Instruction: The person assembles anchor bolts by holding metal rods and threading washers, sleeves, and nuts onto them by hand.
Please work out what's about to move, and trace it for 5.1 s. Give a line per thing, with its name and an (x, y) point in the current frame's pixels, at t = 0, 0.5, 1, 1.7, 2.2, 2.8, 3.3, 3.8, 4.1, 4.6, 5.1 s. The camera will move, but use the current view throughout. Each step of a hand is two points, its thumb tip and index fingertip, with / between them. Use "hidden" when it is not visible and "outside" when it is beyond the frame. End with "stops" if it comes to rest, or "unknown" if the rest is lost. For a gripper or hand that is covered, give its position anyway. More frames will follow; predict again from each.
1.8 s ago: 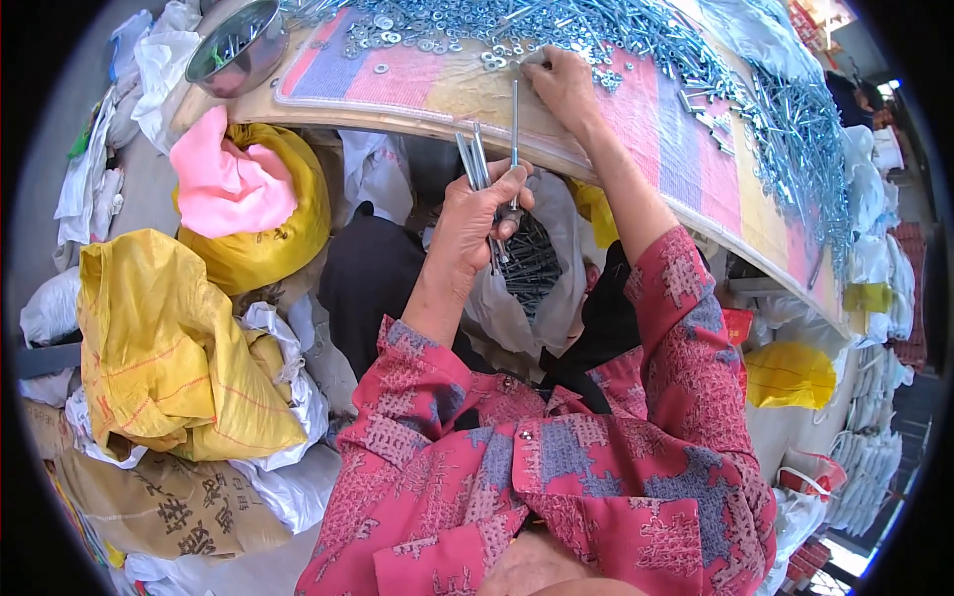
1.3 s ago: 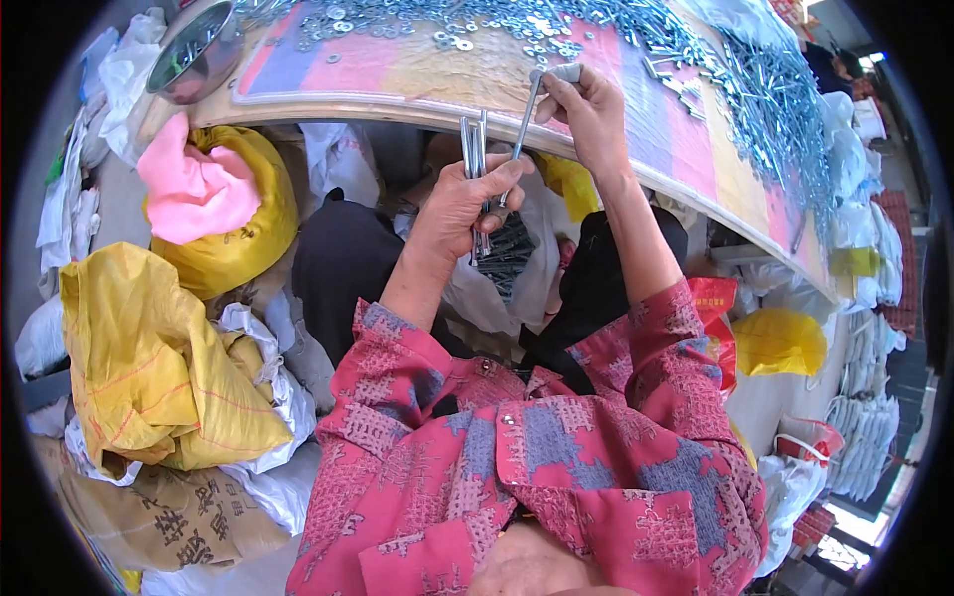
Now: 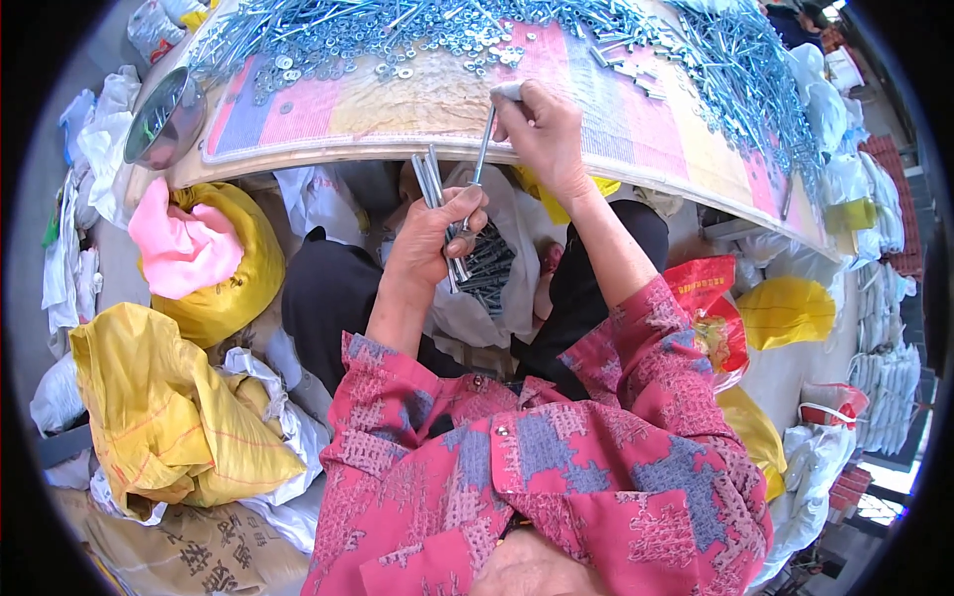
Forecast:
bunch of metal rods: (438, 206) (428, 194) (446, 194) (404, 202) (391, 196) (406, 199) (448, 226) (458, 225) (464, 217) (456, 207) (438, 218)
long steel anchor bolt: (483, 158) (479, 151) (499, 162) (440, 145) (416, 132) (457, 163) hidden hidden hidden hidden hidden
long steel anchor bolt: hidden hidden hidden hidden hidden hidden hidden (507, 185) (506, 178) (497, 169) (479, 177)
short metal sleeve: hidden hidden hidden hidden hidden hidden hidden hidden (646, 90) (573, 91) (525, 111)
flat steel washer: hidden (472, 176) (489, 188) (442, 172) hidden hidden hidden hidden hidden hidden hidden
small hex nut: hidden hidden (520, 103) (441, 152) hidden hidden hidden hidden hidden hidden hidden
left hand: (476, 192)/(483, 203) (471, 193)/(467, 194) (495, 201)/(488, 204) (453, 185)/(447, 185) (427, 173)/(425, 165) (452, 212)/(446, 213) (487, 232)/(483, 244) (484, 211)/(497, 231) (493, 207)/(501, 227) (493, 198)/(505, 207) (473, 207)/(487, 223)
right hand: (500, 96)/(500, 109) (530, 37)/(543, 36) (528, 99)/(522, 105) (490, 113)/(497, 113) (437, 170)/(427, 150) (445, 192)/(443, 191) (464, 202)/(469, 208) (609, 100)/(615, 98) (647, 94)/(655, 91) (586, 99)/(569, 92) (539, 111)/(529, 114)

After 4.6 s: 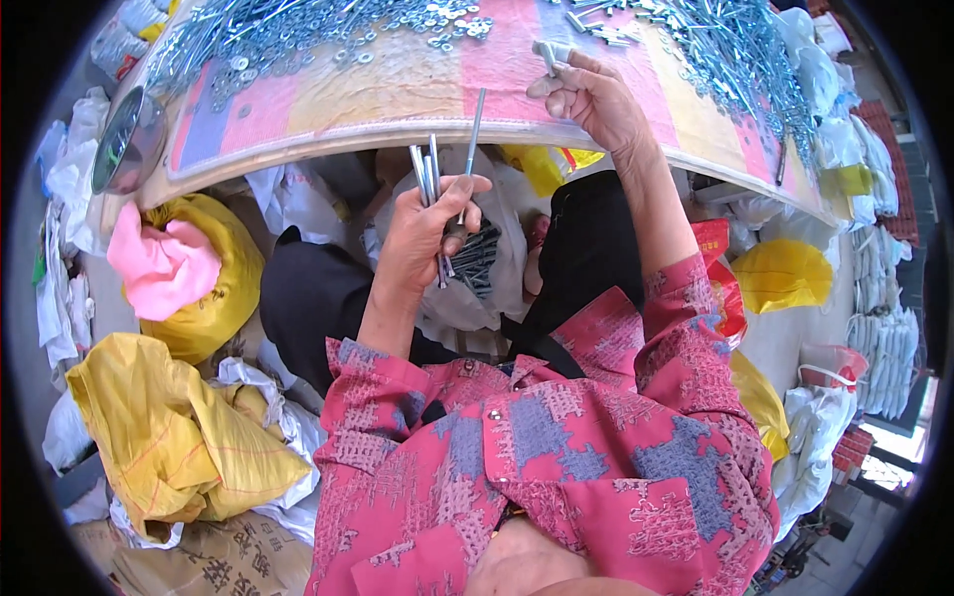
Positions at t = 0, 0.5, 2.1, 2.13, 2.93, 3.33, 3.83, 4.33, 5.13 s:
bunch of metal rods: (431, 194) (412, 207) (351, 204) (350, 204) (400, 192) (390, 172) (416, 187) (397, 192) (394, 188)
long steel anchor bolt: (471, 149) (452, 160) (373, 144) (373, 145) (433, 157) (423, 129) (460, 138) (442, 140) (435, 136)
short metal sleeve: (549, 60) (497, 84) hidden hidden hidden hidden hidden hidden hidden
flat steel washer: hidden hidden hidden hidden hidden (424, 151) (455, 168) (440, 169) (433, 162)
left hand: (469, 181)/(483, 189) (448, 193)/(465, 208) (383, 177)/(393, 169) (385, 177)/(395, 169) (432, 174)/(449, 172) (434, 156)/(442, 158) (459, 183)/(469, 184) (443, 182)/(442, 183) (442, 172)/(437, 178)
right hand: (563, 67)/(544, 61) (513, 83)/(502, 88) (369, 47)/(385, 36) (369, 49)/(386, 37) (443, 118)/(436, 104) (447, 35)/(466, 28) (472, 66)/(470, 87) (497, 28)/(509, 21) (477, 31)/(494, 25)

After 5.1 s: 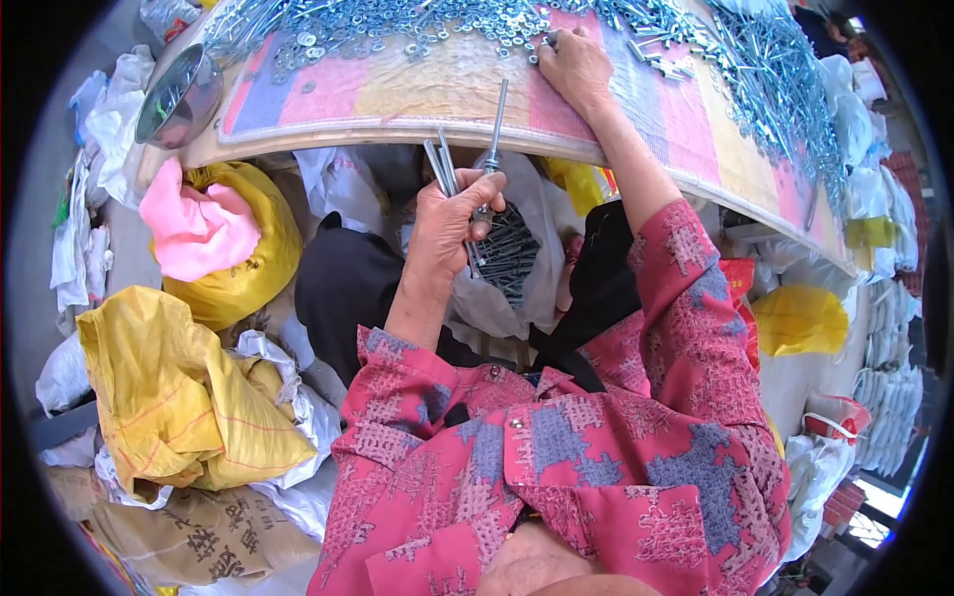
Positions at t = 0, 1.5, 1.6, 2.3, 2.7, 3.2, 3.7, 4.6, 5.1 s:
bunch of metal rods: (449, 186) (441, 182) (453, 181) (406, 182) (406, 185) (443, 181) (488, 224) (479, 195) (470, 184)
long steel anchor bolt: (495, 142) (494, 146) (505, 158) (433, 122) (442, 124) (510, 152) hidden hidden hidden
short metal sleeve: hidden hidden hidden hidden hidden hidden hidden (600, 57) (535, 95)
flat steel washer: (490, 167) (484, 176) (483, 175) (459, 162) (445, 153) hidden hidden hidden hidden
left hand: (498, 178)/(492, 182) (496, 191)/(490, 192) (505, 197)/(498, 197) (450, 167)/(449, 164) (454, 174)/(451, 173) (487, 209)/(484, 207) (516, 221)/(531, 234) (518, 186)/(530, 197) (504, 197)/(514, 212)
right hand: (539, 45)/(555, 42) (546, 82)/(487, 101) (558, 76)/(486, 98) (441, 231)/(442, 167) (437, 191)/(448, 155) (483, 179)/(479, 182) (512, 186)/(515, 209) (608, 50)/(603, 58) (539, 78)/(537, 85)

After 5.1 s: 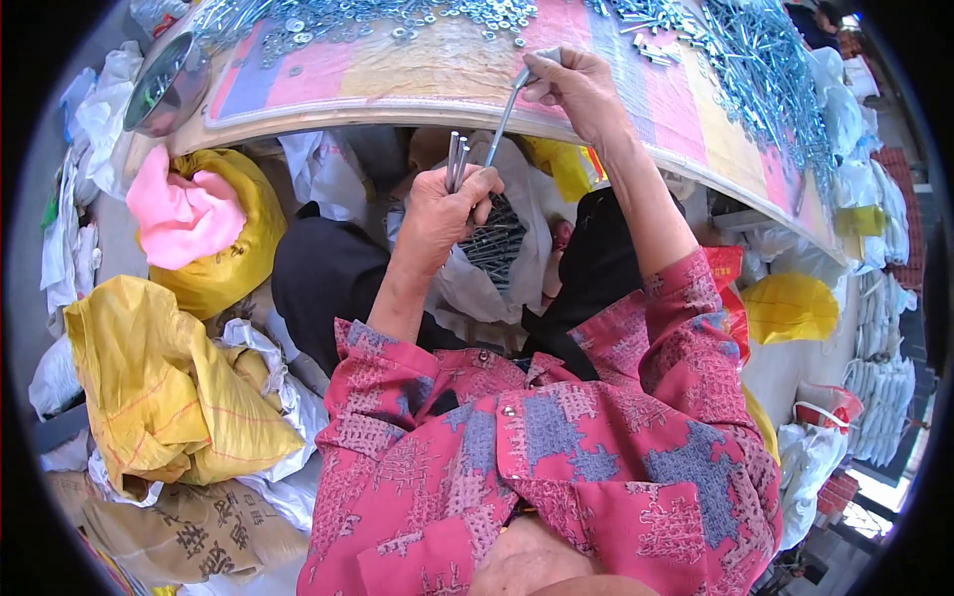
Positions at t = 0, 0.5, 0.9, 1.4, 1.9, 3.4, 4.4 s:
bunch of metal rods: (456, 164) (385, 206) (378, 193) (424, 177) (424, 159) (449, 170) (375, 173)
long steel anchor bolt: (499, 134) (397, 123) (393, 120) (467, 125) (462, 117) (506, 128) (400, 105)
short metal sleeve: (522, 77) (404, 179) hidden hidden hidden hidden hidden
flat steel washer: hidden hidden hidden (474, 64) (461, 133) (496, 155) hidden
small hex nut: hidden hidden hidden hidden hidden (526, 70) (408, 129)
left hand: (491, 176)/(501, 191) (383, 154)/(415, 151) (403, 146)/(421, 141) (467, 159)/(483, 158) (469, 142)/(479, 147) (503, 166)/(497, 171) (433, 147)/(430, 143)
right hand: (526, 61)/(524, 68) (392, 152)/(402, 170) (406, 36)/(419, 27) (485, 55)/(476, 73) (492, 32)/(499, 22) (527, 62)/(529, 73) (381, 248)/(373, 206)

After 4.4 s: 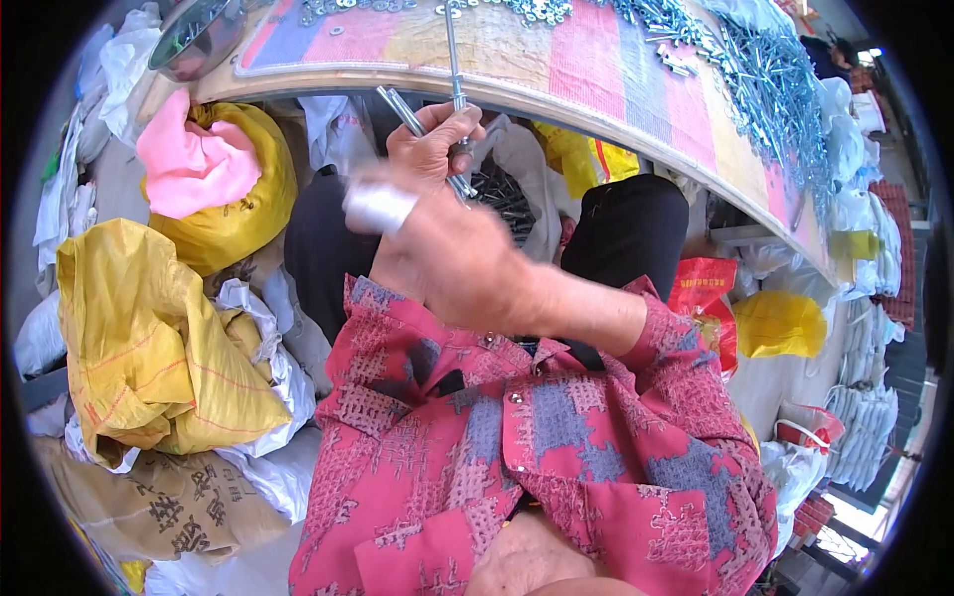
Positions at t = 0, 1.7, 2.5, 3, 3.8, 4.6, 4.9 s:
bunch of metal rods: (419, 131) (405, 114) (488, 156) (519, 190) (521, 147) (496, 143) (447, 138)
long steel anchor bolt: hidden hidden hidden (562, 153) (566, 120) (539, 138) (506, 96)
short metal sleeve: hidden hidden hidden hidden (639, 72) (575, 93) (501, 111)
left hand: (480, 115)/(476, 112) (469, 115)/(471, 112) (511, 182)/(507, 192) (549, 177)/(556, 200) (560, 146)/(568, 165) (525, 161)/(530, 179) (503, 133)/(506, 140)
right hand: (427, 194)/(428, 151) (423, 200)/(414, 164) (511, 153)/(514, 156) (595, 110)/(586, 131) (650, 73)/(641, 63) (579, 67)/(579, 86) (500, 82)/(498, 96)

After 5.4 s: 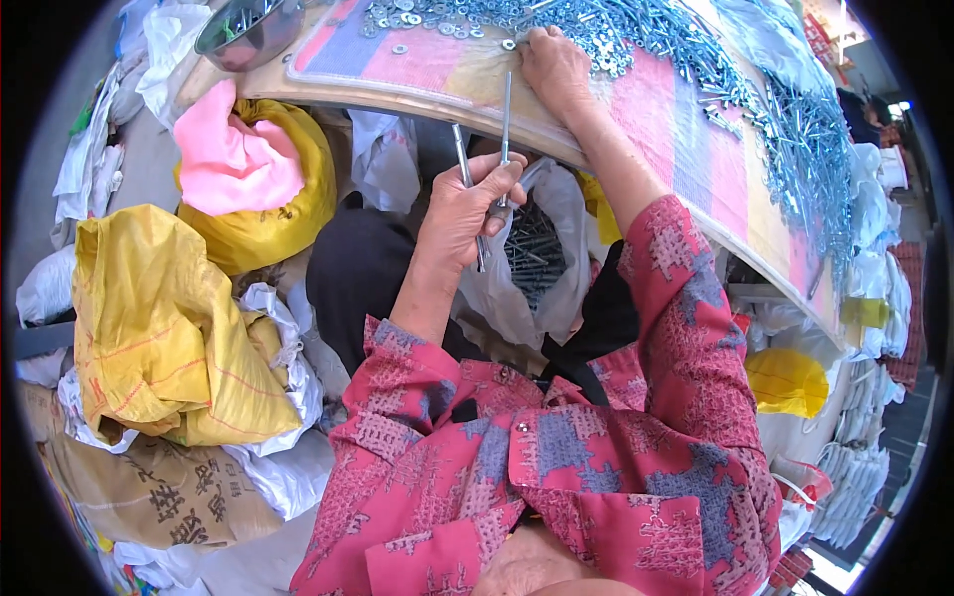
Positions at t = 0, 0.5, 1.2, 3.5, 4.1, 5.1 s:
bunch of metal rods: (467, 179) (491, 187) (470, 157) (507, 174) (498, 176) (508, 193)
long steel anchor bolt: (505, 134) (536, 148) (508, 117) (546, 141) (535, 138) (562, 155)
flat steel washer: hidden (546, 84) (508, 132) (543, 157) (532, 156) (552, 181)
left hand: (514, 165)/(520, 162) (538, 175)/(547, 180) (521, 148)/(527, 150) (555, 168)/(560, 175) (544, 164)/(547, 169) (555, 199)/(550, 194)
right hand: (517, 48)/(529, 44) (552, 87)/(544, 95) (514, 36)/(520, 37) (560, 57)/(563, 54) (530, 42)/(541, 44) (631, 102)/(627, 86)

